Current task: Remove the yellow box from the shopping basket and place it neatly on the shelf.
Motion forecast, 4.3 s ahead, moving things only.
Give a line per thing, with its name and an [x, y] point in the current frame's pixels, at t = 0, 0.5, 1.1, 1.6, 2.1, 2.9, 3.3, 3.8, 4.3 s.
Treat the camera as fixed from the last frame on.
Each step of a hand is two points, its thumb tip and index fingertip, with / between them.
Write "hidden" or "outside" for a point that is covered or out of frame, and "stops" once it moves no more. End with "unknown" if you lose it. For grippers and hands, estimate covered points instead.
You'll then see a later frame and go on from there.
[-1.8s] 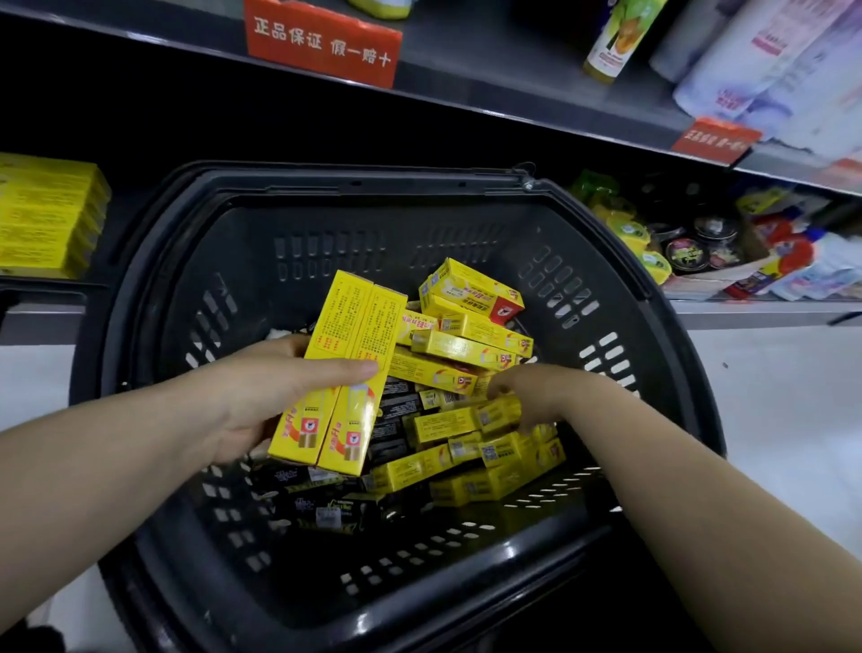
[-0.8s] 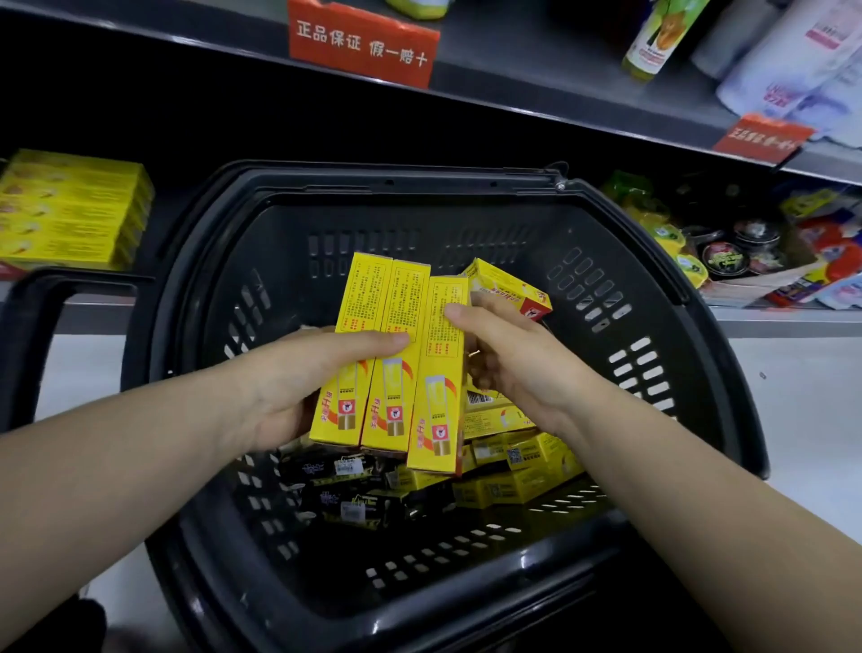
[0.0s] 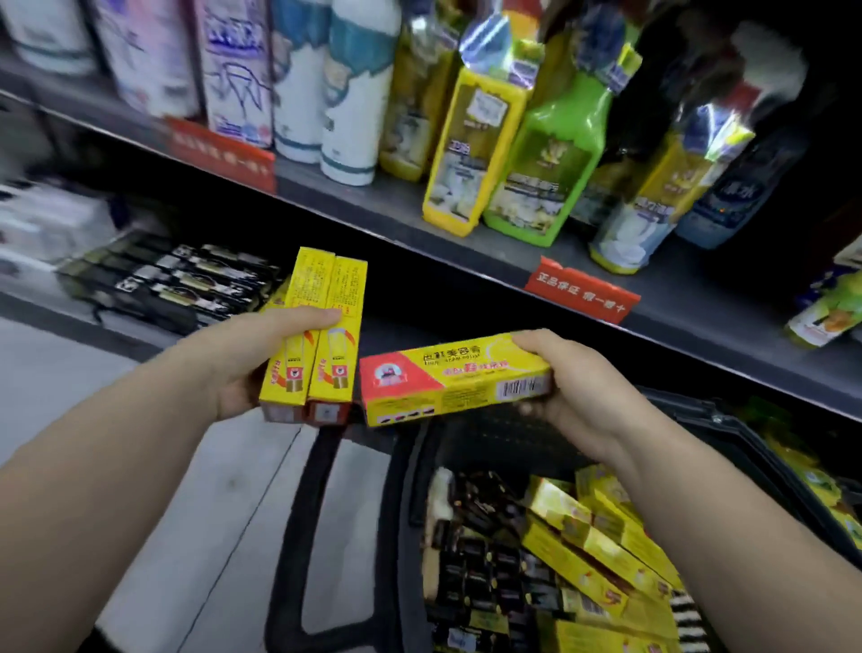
yellow shoe cream box: [455, 377] [311, 321] [281, 334] [287, 337] [293, 341] stops
yellow shoe cream box: [338, 338] [189, 324] [211, 328] [255, 331] [308, 290] [299, 324] stops
yellow shoe cream box: [298, 333] [157, 330] [182, 333] [224, 336] [191, 334] [228, 339] [255, 344] [312, 302] [305, 306]
left hand: [347, 328]/[345, 342] [179, 303]/[168, 312] [203, 314]/[190, 320] [240, 317]/[244, 337] [196, 302]/[191, 329] [225, 318]/[216, 333] [250, 314]/[244, 324] [250, 322]/[257, 328] [328, 316]/[334, 312]
right hand: [510, 338]/[503, 354] [335, 318]/[345, 304] [313, 350]/[312, 328] [248, 336]/[216, 260] [317, 309]/[342, 291] [307, 363]/[320, 311] [253, 335]/[234, 296] [326, 309]/[331, 291] [340, 322]/[344, 317]

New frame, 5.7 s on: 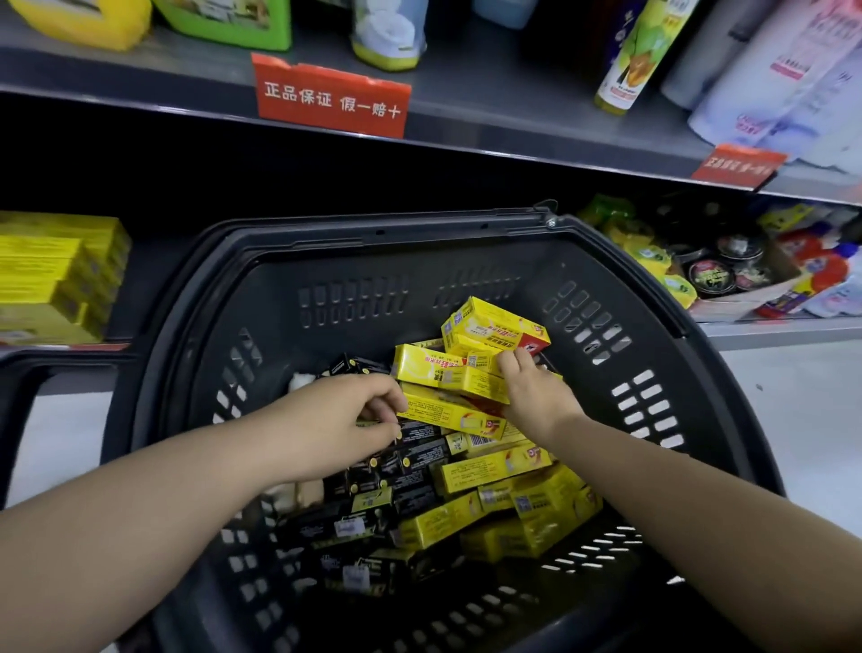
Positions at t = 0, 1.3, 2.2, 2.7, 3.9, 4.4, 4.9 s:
yellow shoe cream box: [482, 382] [398, 394] [368, 383] [369, 390] [135, 282] outside outside
yellow shoe cream box: hidden hidden [491, 361] [413, 391] [215, 262] outside outside
yellow shoe cream box: hidden hidden hidden hidden [240, 260] outside outside
left hand: [402, 426]/[416, 412] [424, 397]/[379, 344] [383, 369]/[385, 360] [419, 400]/[386, 361] [191, 248]/[213, 250] outside outside
right hand: [515, 398]/[501, 364] [395, 357]/[401, 329] [463, 367]/[487, 334] [453, 303]/[428, 333] [237, 252]/[258, 191] outside/[3, 202] outside/[59, 173]

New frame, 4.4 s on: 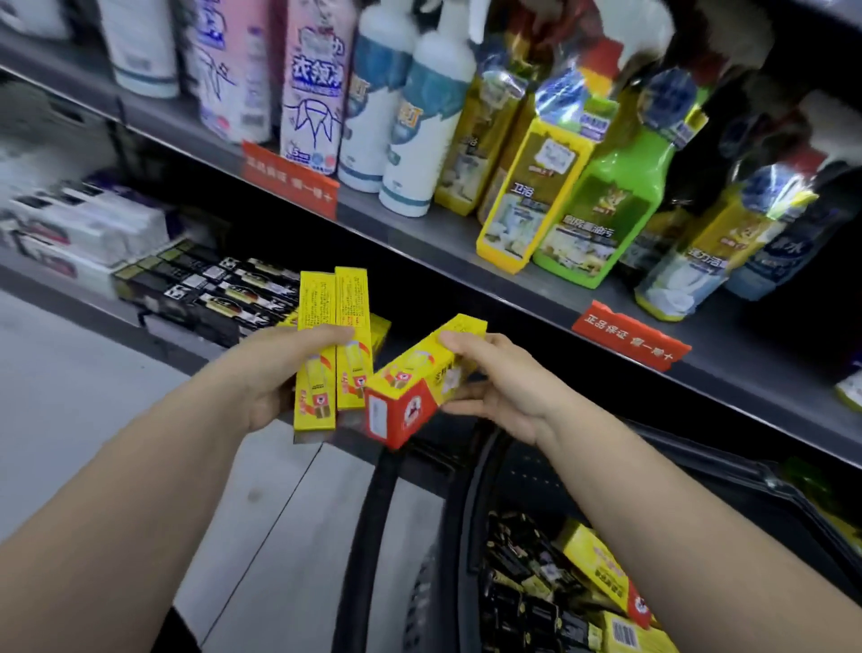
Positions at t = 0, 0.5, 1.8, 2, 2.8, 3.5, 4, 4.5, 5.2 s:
yellow shoe cream box: [317, 354] [242, 343] [289, 348] [281, 343] [286, 350] [336, 297] [360, 285] [355, 292] [365, 298]
yellow shoe cream box: [353, 339] [273, 328] [324, 339] [341, 326] [353, 305] stops
yellow shoe cream box: [424, 378] [390, 304] hidden hidden [346, 313] stops
left hand: [358, 340]/[350, 354] [272, 315]/[251, 327] [315, 332]/[322, 343] [306, 319]/[306, 335] [303, 326]/[285, 342] [312, 339]/[270, 299] [335, 384]/[324, 345] [334, 364]/[327, 336] [572, 471]/[592, 469]
right hand: [435, 342]/[442, 347] [396, 285]/[410, 305] [327, 322]/[316, 298] [349, 303]/[345, 297] [366, 318]/[372, 304] [347, 312]/[360, 293] [380, 290]/[384, 275] [371, 312]/[377, 288] [589, 500]/[579, 491]

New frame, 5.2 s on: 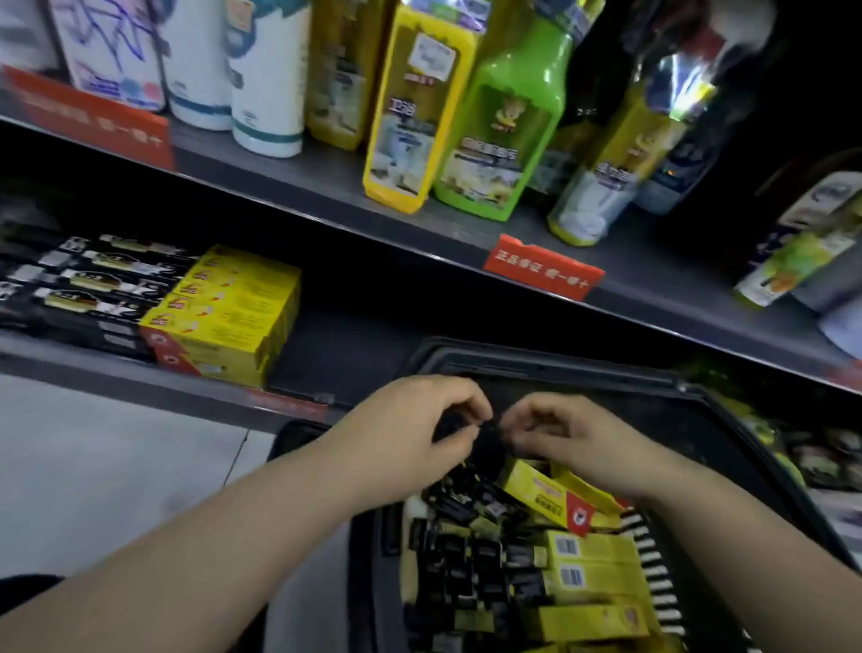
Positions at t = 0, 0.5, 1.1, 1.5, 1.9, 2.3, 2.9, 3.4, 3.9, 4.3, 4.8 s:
yellow shoe cream box: [590, 622] [584, 626] [609, 591] [553, 566] [539, 546] [558, 566] [526, 559] [520, 546] [510, 481] [173, 377] [28, 338]
yellow shoe cream box: hidden outside outside outside [649, 646] [603, 556] [537, 528] [532, 513] [519, 437] [266, 351] [103, 320]
yellow shoe cream box: hidden outside outside outside outside outside outside [572, 587] [567, 440] [380, 352] [200, 284]
left hand: [483, 422]/[503, 415] [553, 585]/[567, 564] [587, 578]/[554, 577] [551, 531]/[539, 542] [541, 520]/[525, 513] [566, 539]/[545, 528] [541, 535]/[522, 519] [552, 525]/[504, 491] [528, 445]/[510, 445] [282, 347]/[286, 370] [111, 316]/[104, 335]
right hand: [509, 444]/[498, 437] [599, 641]/[576, 583] [576, 616]/[567, 573] outside/[598, 587] outside/[618, 615] [588, 503]/[595, 522] outside/[532, 621] [552, 561]/[581, 569] [543, 372]/[527, 367] [404, 290]/[405, 312] [222, 266]/[242, 283]

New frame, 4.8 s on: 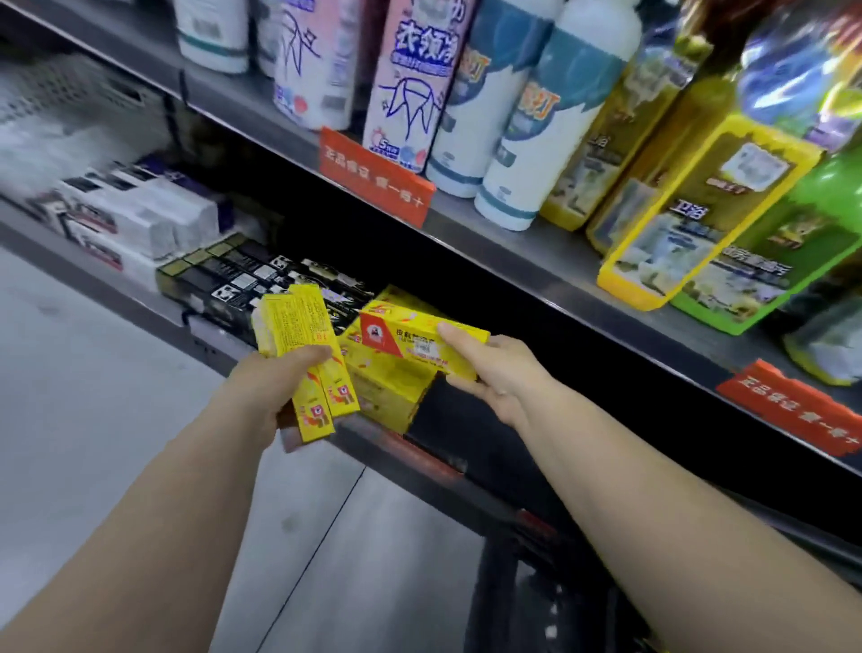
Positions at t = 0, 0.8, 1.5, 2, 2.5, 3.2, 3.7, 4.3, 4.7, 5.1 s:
yellow shoe cream box: [292, 366] [287, 371] [334, 357] [334, 364] [332, 365] [427, 306] [406, 320] stops
yellow shoe cream box: [325, 350] [314, 349] [425, 336] [401, 329] [397, 334] stops
yellow shoe cream box: [423, 341] [378, 353] [382, 356] stops
left hand: [332, 348]/[314, 360] [316, 351]/[305, 355] [363, 317]/[375, 346] [347, 320]/[358, 343] [347, 320]/[359, 345] [332, 320]/[333, 318] [388, 378]/[376, 330] [590, 424]/[598, 426] outside outside
right hand: [437, 324]/[441, 340] [385, 370]/[411, 342] [431, 285]/[433, 289] [424, 326]/[435, 344] [389, 375]/[416, 327] [437, 314]/[446, 298] [419, 341]/[426, 315] [581, 467]/[568, 438] outside outside

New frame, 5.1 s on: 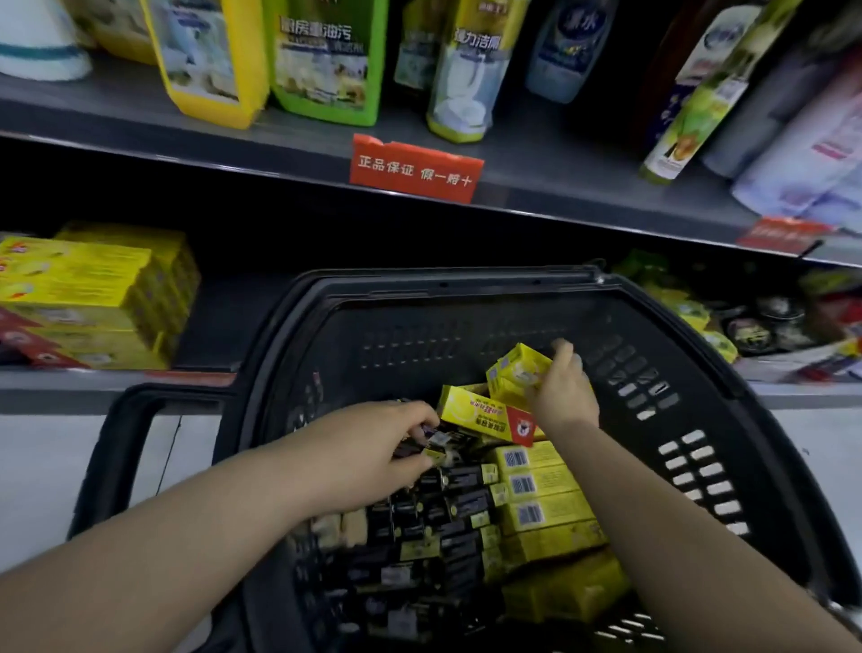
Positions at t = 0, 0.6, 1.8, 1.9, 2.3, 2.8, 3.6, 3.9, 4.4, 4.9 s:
yellow shoe cream box: [528, 370] [416, 406] [406, 397] [424, 396] [412, 409] [388, 398] [216, 334] [64, 313] outside outside
yellow shoe cream box: [509, 389] hidden [510, 381] [496, 398] [455, 409] [428, 387] [271, 301] [121, 271] outside outside
yellow shoe cream box: [486, 416] [486, 416] [486, 416] [486, 416] [486, 416] [480, 403] [377, 310] [244, 281] [73, 286] [82, 210]
left hand: [443, 455]/[455, 416] [458, 395]/[417, 369] [433, 361]/[424, 372] [447, 361]/[441, 372] [463, 426]/[432, 389] [437, 394]/[398, 370] [269, 318]/[295, 310] [121, 285]/[172, 285] outside/[11, 300] outside
right hand: [537, 388]/[551, 351] [427, 336]/[432, 359] [511, 351]/[497, 360] [512, 359]/[480, 376] [484, 350]/[457, 358] [491, 430]/[500, 393] [373, 277]/[360, 304] [232, 214]/[197, 257] [65, 231]/[119, 213] [143, 196]/[149, 205]

